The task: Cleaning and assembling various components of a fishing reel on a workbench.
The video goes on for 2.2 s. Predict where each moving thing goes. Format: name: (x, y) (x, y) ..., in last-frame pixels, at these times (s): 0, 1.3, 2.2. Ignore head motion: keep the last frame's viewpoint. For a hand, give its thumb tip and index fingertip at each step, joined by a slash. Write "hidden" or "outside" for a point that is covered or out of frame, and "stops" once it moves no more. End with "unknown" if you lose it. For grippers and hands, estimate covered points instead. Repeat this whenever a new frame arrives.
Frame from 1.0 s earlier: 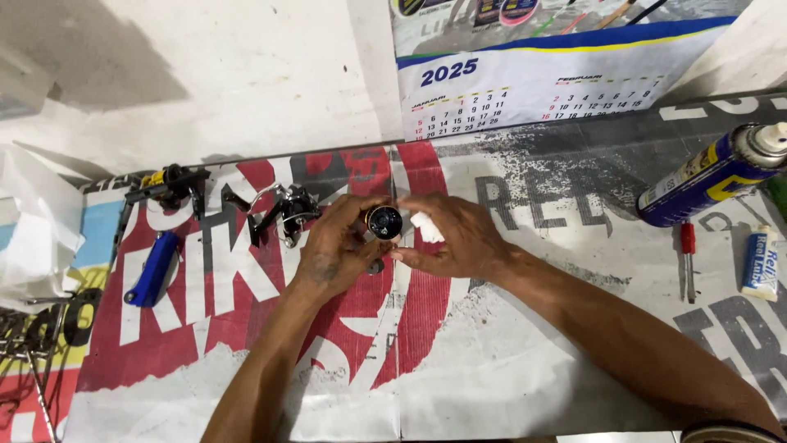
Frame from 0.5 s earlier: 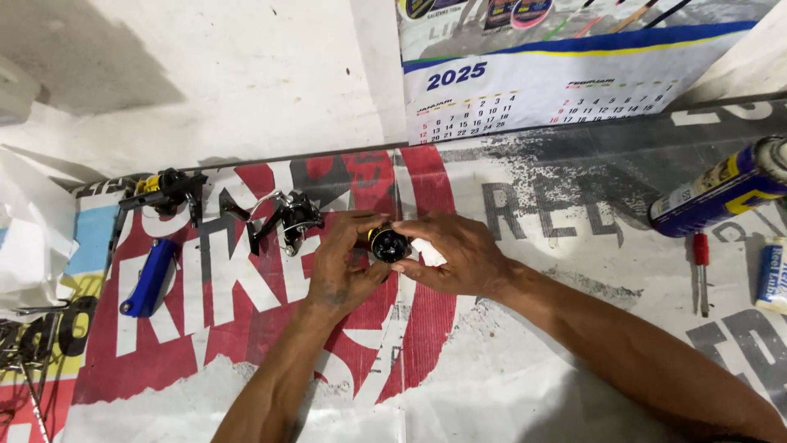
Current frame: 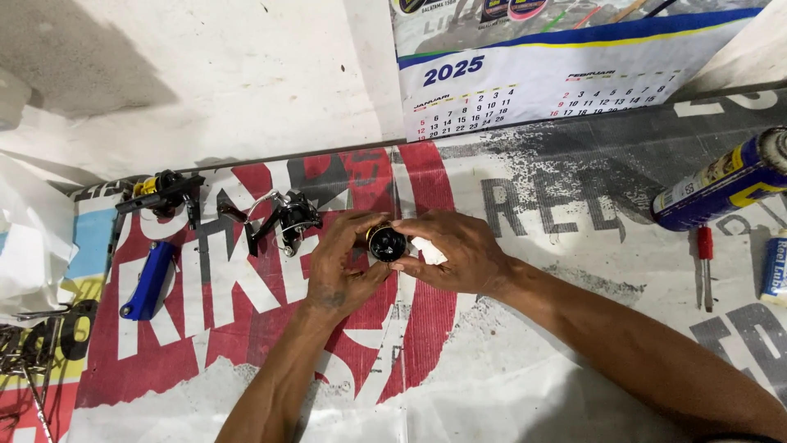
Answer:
left hand: (402, 252)/(382, 215) (378, 243)/(376, 215) (381, 231)/(376, 217)
right hand: (395, 258)/(394, 223) (394, 255)/(380, 231) (398, 256)/(383, 234)

